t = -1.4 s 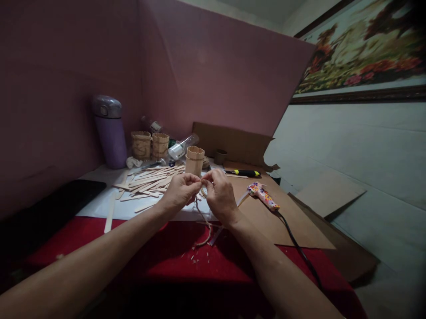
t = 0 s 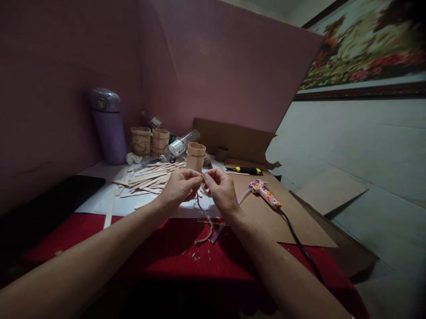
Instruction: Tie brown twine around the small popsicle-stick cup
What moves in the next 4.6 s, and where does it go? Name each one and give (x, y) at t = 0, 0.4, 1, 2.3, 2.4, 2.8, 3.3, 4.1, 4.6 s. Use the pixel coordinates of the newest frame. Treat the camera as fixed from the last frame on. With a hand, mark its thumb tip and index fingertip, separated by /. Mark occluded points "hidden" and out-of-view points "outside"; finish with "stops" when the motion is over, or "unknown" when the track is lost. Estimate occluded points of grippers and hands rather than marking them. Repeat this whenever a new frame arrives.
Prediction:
left hand: (208, 177)/(202, 183) (210, 185)/(204, 186) (205, 177)/(198, 181) (204, 178)/(200, 183) (203, 179)/(200, 183) (199, 175)/(195, 187) (200, 176)/(190, 184) (204, 175)/(195, 183) (205, 175)/(198, 182)

